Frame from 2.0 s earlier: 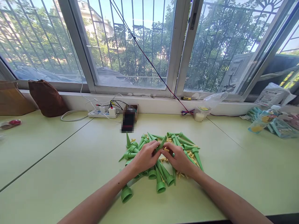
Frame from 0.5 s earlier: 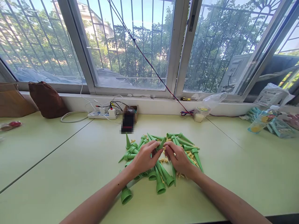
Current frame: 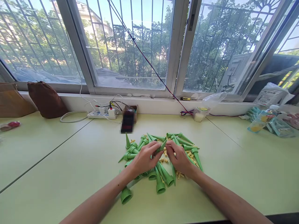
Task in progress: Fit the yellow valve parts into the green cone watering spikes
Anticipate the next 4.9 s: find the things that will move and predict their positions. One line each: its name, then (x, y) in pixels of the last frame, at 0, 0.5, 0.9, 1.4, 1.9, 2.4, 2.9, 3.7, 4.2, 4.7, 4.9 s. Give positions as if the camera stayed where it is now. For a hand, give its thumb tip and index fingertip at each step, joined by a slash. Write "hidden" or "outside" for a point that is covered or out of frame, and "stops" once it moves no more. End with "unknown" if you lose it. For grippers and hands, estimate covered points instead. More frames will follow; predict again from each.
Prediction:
right hand: (167, 146)/(165, 150) (165, 147)/(164, 144) (165, 148)/(163, 144) (165, 148)/(163, 145) (166, 148)/(163, 145) (165, 148)/(162, 145) (165, 148)/(162, 147) (165, 147)/(164, 149) (165, 148)/(166, 153) stops

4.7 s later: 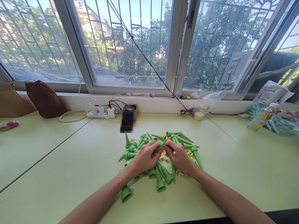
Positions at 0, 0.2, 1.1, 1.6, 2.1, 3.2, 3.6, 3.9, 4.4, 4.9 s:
left hand: (162, 150)/(163, 151) (162, 150)/(162, 151) (162, 150)/(160, 152) (162, 151)/(159, 155) (163, 151)/(162, 154) (161, 147)/(156, 151) (161, 147)/(158, 151) stops
right hand: (165, 146)/(166, 152) (165, 146)/(166, 152) (164, 147)/(163, 150) (165, 147)/(166, 154) (167, 146)/(169, 152) (165, 146)/(162, 143) (166, 146)/(162, 149) (166, 145)/(169, 154) (165, 145)/(170, 154) (165, 146)/(171, 154)

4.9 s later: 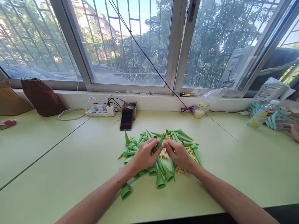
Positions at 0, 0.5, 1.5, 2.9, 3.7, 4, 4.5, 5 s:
right hand: (165, 144)/(171, 152) (165, 144)/(171, 152) (164, 144)/(171, 152) (164, 145)/(170, 153) (164, 144)/(170, 152) (164, 145)/(170, 152) (164, 144)/(170, 152) (164, 144)/(163, 149)

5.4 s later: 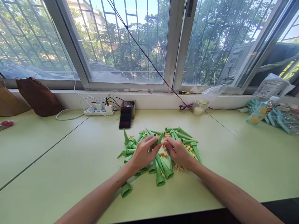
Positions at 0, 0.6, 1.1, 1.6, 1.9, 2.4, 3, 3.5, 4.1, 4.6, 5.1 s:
right hand: (165, 142)/(168, 150) (164, 142)/(163, 147) (162, 144)/(161, 142) (163, 144)/(161, 144) (163, 144)/(161, 145) (162, 145)/(161, 145) (162, 146)/(161, 147) stops

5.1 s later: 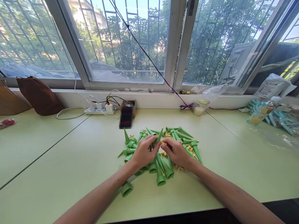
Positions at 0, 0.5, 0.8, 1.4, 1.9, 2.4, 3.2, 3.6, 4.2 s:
right hand: (162, 146)/(161, 148) (162, 146)/(162, 148) (162, 145)/(162, 149) (162, 146)/(162, 149) (161, 147)/(164, 151) (161, 147)/(164, 151) (164, 144)/(166, 151) (164, 144)/(169, 152) (164, 144)/(169, 152)

